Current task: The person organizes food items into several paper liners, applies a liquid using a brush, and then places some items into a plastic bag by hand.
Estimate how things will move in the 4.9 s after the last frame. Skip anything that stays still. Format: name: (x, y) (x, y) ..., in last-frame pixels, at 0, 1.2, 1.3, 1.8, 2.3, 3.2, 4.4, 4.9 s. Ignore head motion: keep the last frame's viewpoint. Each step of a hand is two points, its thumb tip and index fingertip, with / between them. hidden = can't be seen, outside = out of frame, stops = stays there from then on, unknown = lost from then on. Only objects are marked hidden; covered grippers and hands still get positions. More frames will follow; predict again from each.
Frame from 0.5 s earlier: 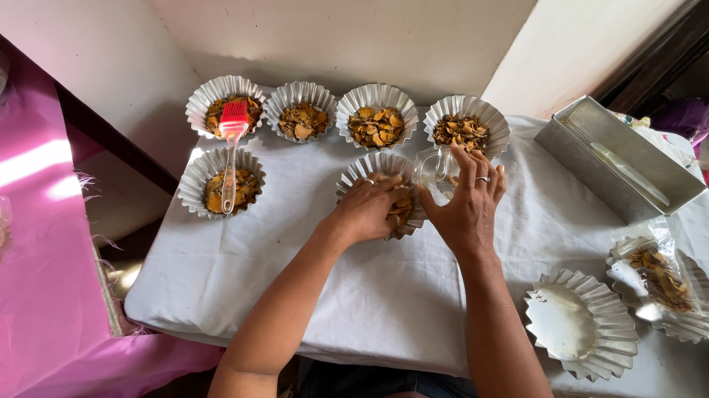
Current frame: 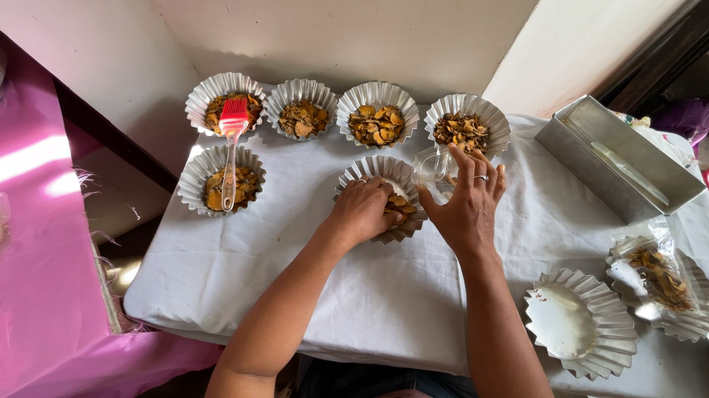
small clear plastic bag: (434, 174) (415, 188) (415, 187) (415, 185) (423, 183) (428, 178) stops
handful of dried brown slices: (394, 202) (379, 179) (385, 178) (397, 183) (418, 183) (435, 179) stops
left hand: (398, 218)/(389, 196) (393, 185)/(386, 188) (393, 183)/(390, 185) (397, 172)/(397, 164) (413, 190)/(416, 173) (413, 191)/(420, 174) (400, 219)/(404, 209) (382, 208)/(382, 201)
right hand: (423, 193)/(451, 148) (407, 210)/(414, 159) (407, 210)/(416, 157) (401, 209)/(421, 156) (409, 203)/(433, 152) (409, 203)/(445, 141) (419, 191)/(451, 145) (415, 192)/(448, 147)

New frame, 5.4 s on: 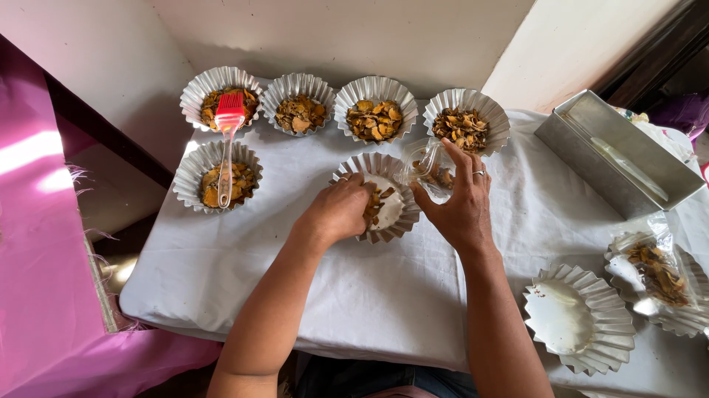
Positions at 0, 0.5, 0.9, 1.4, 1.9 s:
small clear plastic bag: (430, 169) (428, 168) (427, 169) (425, 172) (413, 180)
handful of dried brown slices: (439, 175) (437, 175) (437, 175) (437, 176) (421, 183)
handful of dried brown slices: (371, 203) (388, 199) (390, 202) (369, 171) (378, 174)
left hand: (367, 221)/(368, 198) (384, 212)/(381, 195) (385, 209)/(384, 195) (375, 180)/(375, 169) (385, 181)/(388, 157)
right hand: (413, 189)/(445, 142) (413, 189)/(444, 142) (413, 189)/(442, 143) (412, 191)/(435, 143) (411, 199)/(415, 152)

